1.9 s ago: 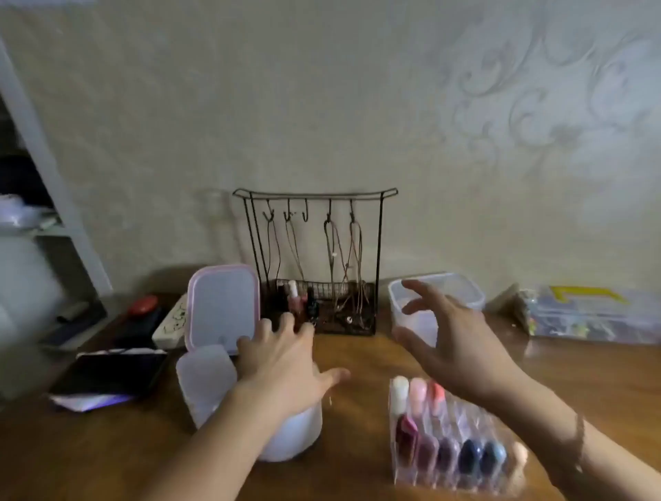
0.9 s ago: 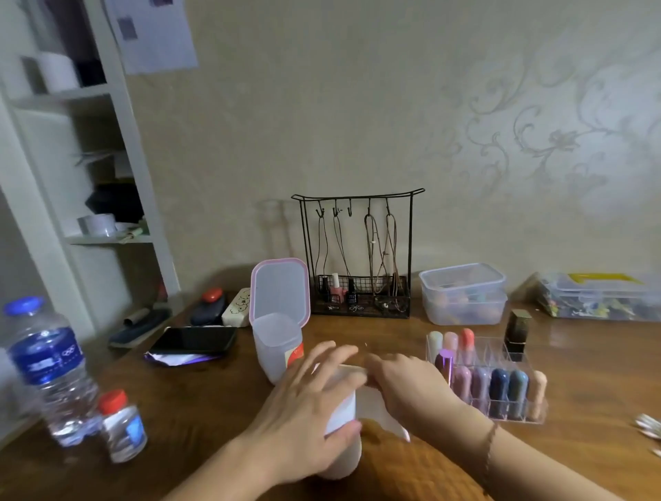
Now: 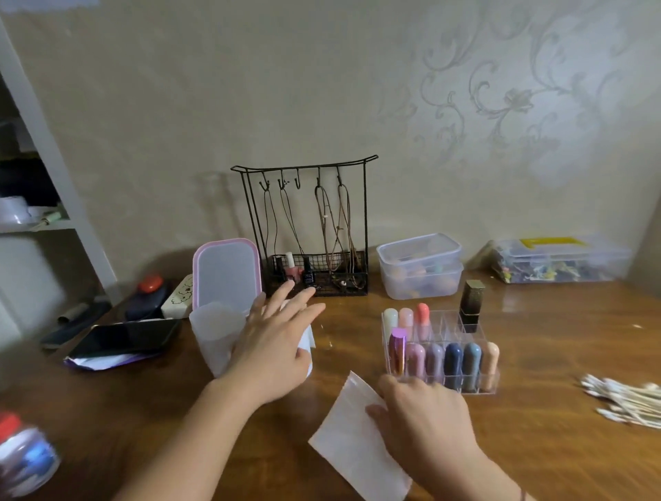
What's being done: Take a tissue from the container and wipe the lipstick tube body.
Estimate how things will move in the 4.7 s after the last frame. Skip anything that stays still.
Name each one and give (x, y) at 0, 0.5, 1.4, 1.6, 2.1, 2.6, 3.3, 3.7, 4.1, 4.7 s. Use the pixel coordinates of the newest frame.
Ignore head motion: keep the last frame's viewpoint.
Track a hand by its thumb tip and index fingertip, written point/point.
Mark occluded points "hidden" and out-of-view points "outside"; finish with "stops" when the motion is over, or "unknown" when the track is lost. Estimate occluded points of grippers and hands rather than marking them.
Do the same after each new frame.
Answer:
white toilet paper roll: (294, 351) (286, 331) stops
white tissue sheet: (356, 439) (376, 424) (376, 424) (376, 424) (376, 424) (376, 432) (367, 345) (379, 351) (386, 357) (366, 345)
rose-gold lipstick tube: (398, 368) (400, 342) (355, 333) (342, 333) (358, 336) (413, 326) (461, 321) (494, 309) (496, 310) (396, 352)
purple-pink lipstick cap: (398, 344) (412, 315) (420, 385) (421, 411) (415, 401) stops
left hand: (306, 337)/(326, 292) (373, 338)/(371, 316) (360, 331)/(372, 339) (351, 330)/(362, 336) (371, 331)/(381, 330) (370, 382)/(345, 380) (350, 343)/(337, 334) (355, 349)/(354, 333) (341, 346)/(354, 343) (379, 359)/(373, 334)
right hand: (364, 395)/(377, 384) (410, 307)/(416, 305) (400, 395)/(388, 369) (404, 407)/(389, 398) (390, 378)/(402, 366) (403, 343)/(400, 362) (397, 351)/(410, 330) (426, 345)/(448, 342) (435, 354)/(457, 338) (382, 361)/(375, 369)

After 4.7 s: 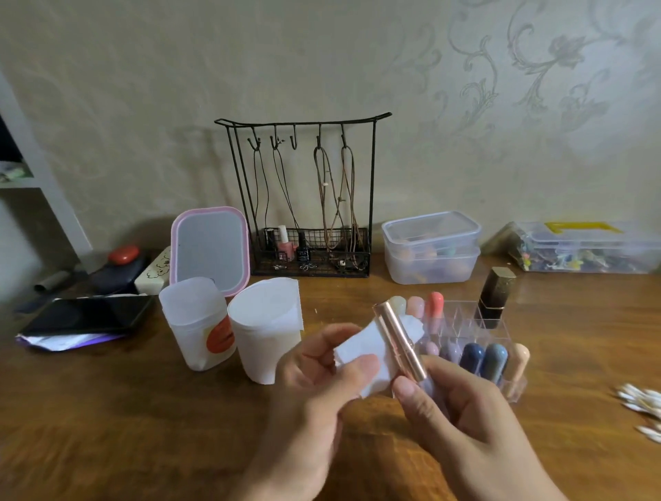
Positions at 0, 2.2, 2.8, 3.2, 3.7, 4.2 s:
white tissue sheet: (374, 353) (368, 347) (360, 337) (359, 338) (366, 341) (352, 414)
rose-gold lipstick tube: (408, 356) (348, 357) (348, 361) (349, 361) (353, 364) (392, 329)
left hand: (391, 373)/(382, 334) (350, 348)/(367, 328) (345, 332)/(350, 314) (346, 338)/(346, 320) (349, 335)/(360, 320) (348, 335)/(373, 344)
right hand: (394, 375)/(381, 379) (378, 391)/(363, 414) (375, 414)/(363, 437) (379, 395)/(366, 449) (403, 367)/(378, 436) (442, 366)/(396, 373)

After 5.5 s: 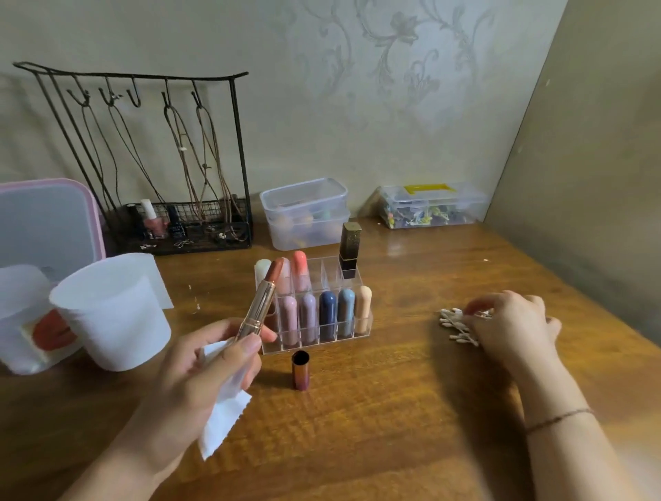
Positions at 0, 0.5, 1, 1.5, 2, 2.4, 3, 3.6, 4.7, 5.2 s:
white tissue sheet: (222, 408) (224, 402) (211, 395) (214, 390) (213, 388) (205, 352) (209, 386) (208, 350) (211, 358) (213, 355)
rose-gold lipstick tube: (251, 324) (240, 316) (231, 310) (242, 310) (243, 314) (236, 313) (254, 311) (252, 324) (251, 324) (253, 319)
cotton swab: hidden (467, 267) (270, 295) (252, 316) (261, 310) (257, 328) (253, 326) (274, 311) (269, 318) (267, 315)
left hand: (252, 334)/(274, 339) (243, 320)/(268, 332) (238, 331)/(255, 331) (251, 338)/(266, 332) (244, 340)/(266, 334) (256, 342)/(252, 318) (249, 335)/(263, 338) (263, 344)/(240, 329) (273, 349)/(244, 331) (264, 337)/(253, 330)
right hand: (463, 309)/(462, 314) (468, 268)/(463, 269) (285, 304)/(276, 304) (261, 324)/(259, 323) (268, 319)/(266, 319) (268, 329)/(265, 330) (261, 332)/(265, 329) (271, 314)/(278, 328) (272, 323)/(285, 329) (270, 325)/(281, 328)

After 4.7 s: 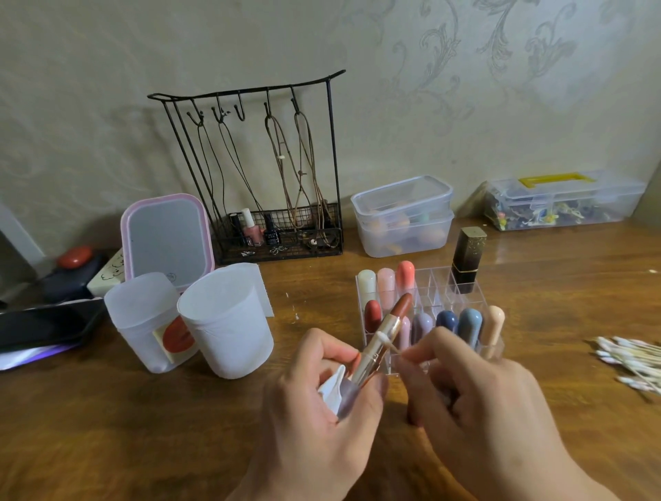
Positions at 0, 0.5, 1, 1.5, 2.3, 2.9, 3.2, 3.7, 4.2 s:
white tissue sheet: (332, 390) (335, 387) (342, 433) (337, 439) (337, 465) (337, 432) (328, 474) (320, 455) (321, 461)
rose-gold lipstick tube: (373, 353) (376, 347) (354, 329) (366, 339) (363, 353) (325, 333) (334, 343) (308, 335) (321, 335)
purple-pink lipstick cap: (413, 415) (413, 415) (413, 415) (413, 415) (413, 415) (416, 404) (372, 369) (348, 349) (364, 362)
cotton swab: (393, 347) (392, 344) (394, 340) (391, 342) (381, 351) (413, 364) (432, 371) (405, 359) (404, 362)
left hand: (402, 387)/(365, 361) (394, 374)/(374, 359) (340, 339)/(362, 351) (384, 364)/(372, 340) (347, 355)/(381, 373) (348, 344)/(358, 351) (353, 328)/(381, 357) (361, 351)/(364, 345) (366, 361)/(371, 352)
right hand: (400, 355)/(413, 362) (398, 358)/(409, 361) (404, 356)/(413, 355) (403, 350)/(403, 349) (395, 358)/(395, 356) (385, 407)/(402, 367) (387, 399)/(368, 362) (410, 370)/(411, 398) (409, 376)/(406, 389)

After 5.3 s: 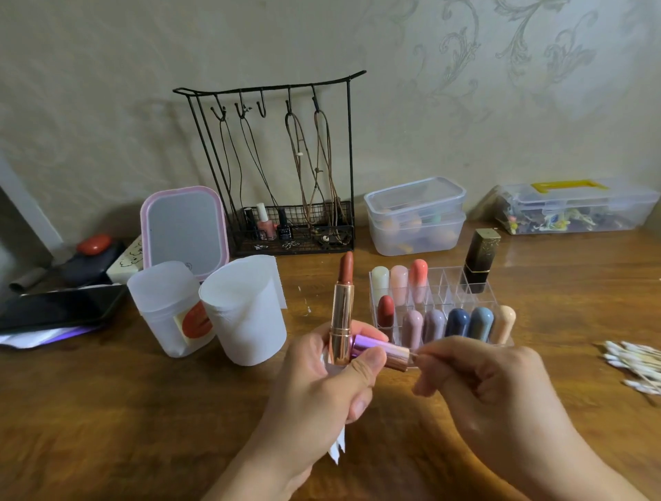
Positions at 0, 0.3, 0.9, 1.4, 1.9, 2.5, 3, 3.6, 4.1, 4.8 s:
white tissue sheet: (338, 444) (338, 443) (328, 434) (317, 424) (315, 422) (334, 436) (336, 437) (334, 436) (324, 428) (336, 438)
rose-gold lipstick tube: (341, 324) (340, 324) (330, 322) (313, 313) (307, 311) (338, 324) (338, 324) (337, 326) (325, 319) (337, 322)
purple-pink lipstick cap: (381, 351) (380, 353) (371, 350) (355, 339) (350, 333) (378, 353) (379, 353) (378, 354) (368, 347) (379, 353)
cotton swab: (413, 355) (408, 365) (399, 370) (396, 363) (403, 353) hidden hidden hidden (403, 364) hidden
left hand: (385, 349)/(386, 338) (383, 347)/(388, 339) (371, 343)/(381, 337) (355, 333)/(367, 333) (346, 326)/(363, 330) (379, 345)/(391, 345) (382, 343)/(391, 344) (380, 346)/(392, 344) (367, 344)/(378, 340) (383, 346)/(389, 347)
right hand: (415, 362)/(412, 374) (407, 370)/(409, 389) (406, 382)/(402, 396) (414, 378)/(410, 396) (435, 372)/(423, 390) (403, 380)/(399, 398) (410, 374)/(401, 386) (401, 389)/(397, 406) (411, 380)/(407, 396) (404, 380)/(401, 389)

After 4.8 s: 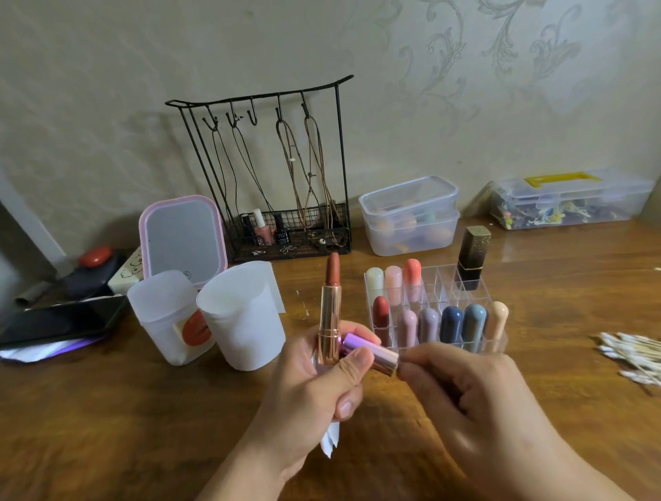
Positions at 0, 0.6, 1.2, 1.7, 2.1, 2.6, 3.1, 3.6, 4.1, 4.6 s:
white tissue sheet: (330, 438) (327, 441) (314, 426) (329, 437) (333, 441) (316, 424) (315, 384) (360, 396) (394, 387) (365, 412)
rose-gold lipstick tube: (329, 324) (333, 330) (307, 316) (331, 326) (333, 329) (302, 316) (272, 316) (292, 321) (288, 318) (278, 327)
purple-pink lipstick cap: (371, 353) (373, 362) (347, 340) (370, 356) (375, 359) (345, 337) (316, 312) (338, 320) (331, 318) (321, 314)
cotton swab: hidden hidden (394, 358) (404, 364) (403, 358) (403, 351) (384, 398) hidden hidden hidden
left hand: (375, 347)/(382, 346) (375, 360)/(386, 355) (347, 334)/(363, 339) (373, 349)/(382, 351) (375, 353)/(385, 354) (341, 329)/(358, 332) (315, 311)/(324, 309) (343, 323)/(351, 316) (329, 321)/(340, 310) (321, 315)/(319, 304)
right hand: (397, 379)/(394, 387) (397, 397)/(399, 410) (422, 378)/(421, 396) (405, 379)/(404, 391) (403, 383)/(399, 398) (434, 356)/(425, 380) (395, 390)/(399, 377) (384, 392)/(391, 405) (407, 361)/(407, 368) (391, 366)/(374, 377)

